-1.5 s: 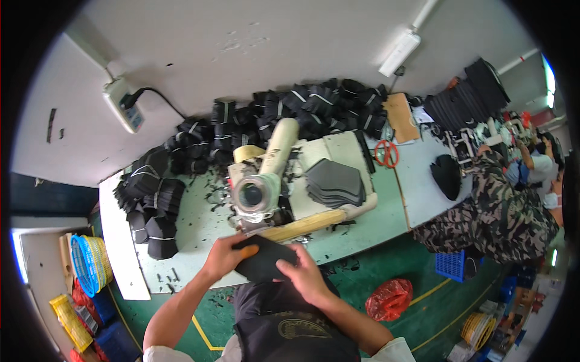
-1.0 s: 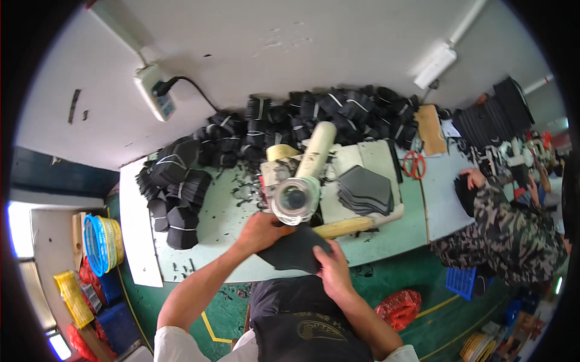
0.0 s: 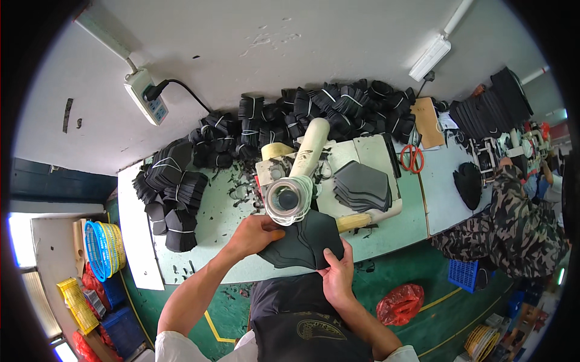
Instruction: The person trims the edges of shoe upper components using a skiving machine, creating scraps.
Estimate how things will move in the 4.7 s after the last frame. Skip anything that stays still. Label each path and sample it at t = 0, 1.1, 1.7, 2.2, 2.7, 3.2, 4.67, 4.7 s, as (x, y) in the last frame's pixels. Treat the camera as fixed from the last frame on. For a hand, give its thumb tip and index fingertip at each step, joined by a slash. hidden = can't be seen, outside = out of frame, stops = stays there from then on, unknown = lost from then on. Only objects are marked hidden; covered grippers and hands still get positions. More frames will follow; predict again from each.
stack of dark grey shoe upper pieces: (304, 243) (309, 239) (314, 235) (292, 282) (297, 271) (290, 297) (322, 255) (322, 256)
left hand: (286, 230)/(283, 223) (286, 230)/(280, 225) (284, 230)/(277, 227) (306, 280)/(315, 257) (283, 282)/(278, 259) (279, 306)/(285, 287) (308, 284)/(300, 260) (309, 284)/(302, 264)
right hand: (327, 249)/(335, 236) (332, 248)/(340, 236) (333, 248)/(342, 236) (319, 294)/(318, 290) (290, 295)/(293, 266) (294, 302)/(289, 281) (334, 273)/(329, 272) (333, 276)/(329, 275)

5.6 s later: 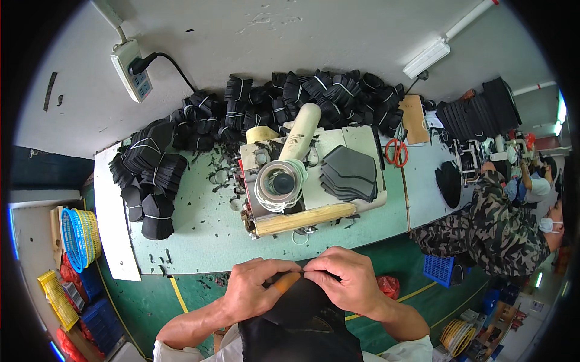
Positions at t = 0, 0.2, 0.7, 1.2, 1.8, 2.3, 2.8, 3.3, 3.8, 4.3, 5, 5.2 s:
stack of dark grey shoe upper pieces: (297, 297) (293, 286) (294, 294) (258, 237) (265, 233) (268, 232) (267, 232) (270, 231) (268, 232) (268, 230) (285, 226) (308, 222)
left hand: (294, 279)/(295, 266) (286, 270)/(283, 264) (280, 301)/(285, 283) (261, 222)/(255, 219) (260, 222)/(261, 216) (265, 218)/(265, 211) (265, 211)/(264, 203) (267, 213)/(266, 203) (264, 213)/(264, 205) (263, 211)/(262, 203) (266, 208)/(262, 205) (267, 239)/(267, 236)
right hand: (309, 275)/(311, 266) (314, 264)/(315, 258) (337, 267)/(333, 272) (319, 233)/(312, 230) (318, 212)/(310, 204) (314, 214)/(304, 204) (317, 218)/(304, 206) (314, 217)/(298, 210) (315, 217)/(299, 207) (315, 219)/(298, 207) (315, 218)/(296, 207) (332, 227)/(315, 208)

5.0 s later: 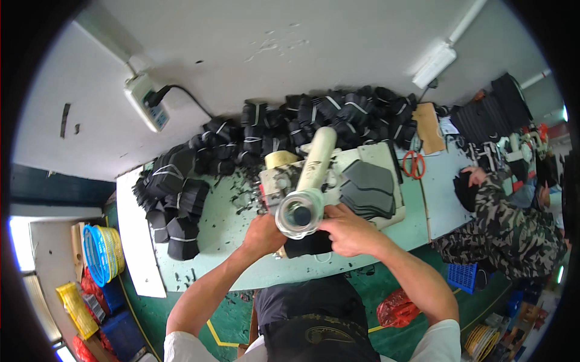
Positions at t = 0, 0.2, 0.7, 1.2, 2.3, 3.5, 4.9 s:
stack of dark grey shoe upper pieces: (306, 244) (329, 241) (335, 278) (327, 290) (314, 290) (293, 316) (271, 337)
fanned stack of grey shoe upper pieces: (367, 189) (367, 189) (364, 188) (357, 198) (344, 264) hidden hidden
white elastic band: (322, 257) (322, 257) (322, 257) hidden hidden (320, 252) (281, 326)
left hand: (287, 227)/(283, 225) (289, 258)/(290, 254) (320, 283)/(317, 264) (303, 286)/(310, 287) (316, 278)/(321, 261) (297, 326)/(289, 304) (284, 334)/(286, 316)
right hand: (335, 236)/(316, 226) (351, 244)/(334, 227) (367, 217)/(378, 179) (373, 221)/(358, 188) (364, 259)/(360, 253) (321, 262)/(322, 258) (282, 312)/(285, 311)

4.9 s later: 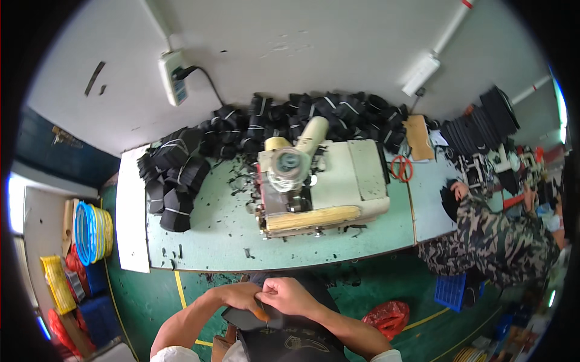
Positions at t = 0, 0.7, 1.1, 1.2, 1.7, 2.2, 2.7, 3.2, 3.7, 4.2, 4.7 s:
stack of dark grey shoe upper pieces: (249, 316) (152, 236) (147, 230) stops
white elastic band: (261, 303) (145, 231) (142, 226) (142, 226) (142, 226) (142, 226) hidden hidden hidden hidden hidden
left hand: (263, 317)/(268, 301) (149, 243)/(147, 243) (231, 222)/(235, 221) (245, 204)/(248, 203) (260, 182)/(263, 184) (258, 188)/(260, 185) (245, 188)/(249, 187) (244, 180)/(248, 191) (244, 177)/(249, 194) (240, 180)/(243, 185) (244, 187)/(244, 180)
right hand: (264, 291)/(266, 292) (324, 240)/(331, 236) (334, 234)/(339, 239) (332, 232)/(340, 233) (327, 233)/(337, 234) (322, 233)/(328, 234) (315, 234)/(324, 230) (314, 236)/(321, 233) stops

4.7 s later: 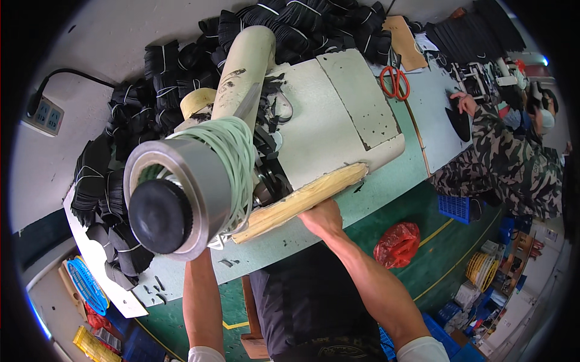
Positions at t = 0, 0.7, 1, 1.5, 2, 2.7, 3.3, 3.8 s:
left hand: (187, 176)/(186, 163) (185, 176)/(186, 164) (184, 176)/(185, 163) (184, 178)/(186, 166) (192, 178)/(194, 166) (196, 180)/(199, 169) (189, 166)/(193, 161) (182, 166)/(185, 158)
right hand: (296, 201)/(305, 195) (292, 203)/(300, 194) (292, 202)/(302, 192) (294, 204)/(300, 194) (290, 202)/(302, 190) (292, 202)/(300, 192) (299, 204)/(302, 199) (295, 209)/(300, 207)

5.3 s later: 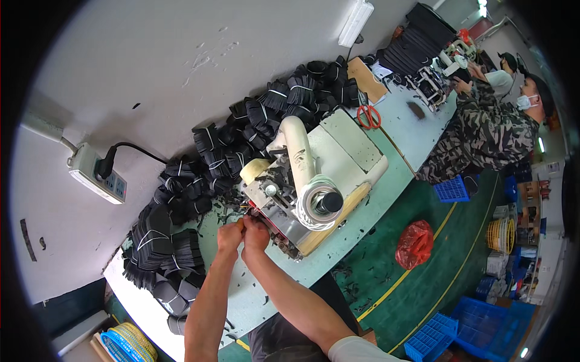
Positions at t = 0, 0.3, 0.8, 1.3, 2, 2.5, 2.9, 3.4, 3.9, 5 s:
banded bundle of black shoe pieces: (169, 297) (169, 297) (169, 297) (169, 297) (169, 297) (169, 297) (169, 297) (171, 291) (217, 344) (258, 338)
left hand: (242, 218)/(245, 230) (243, 218)/(246, 232) (241, 218)/(246, 231) (235, 238)/(240, 238) (236, 303)/(233, 302) (212, 292)/(197, 299) (205, 297)/(190, 302) (186, 286)/(185, 284) (241, 336)/(213, 304) (279, 333)/(271, 302)
right hand: (245, 214)/(245, 223) (248, 215)/(248, 225) (248, 215)/(247, 224) (273, 270)/(271, 271) (329, 222)/(327, 214) (333, 253)/(334, 251) (274, 287)/(275, 284) (268, 290)/(270, 287) (252, 335)/(213, 311) (293, 311)/(292, 310)

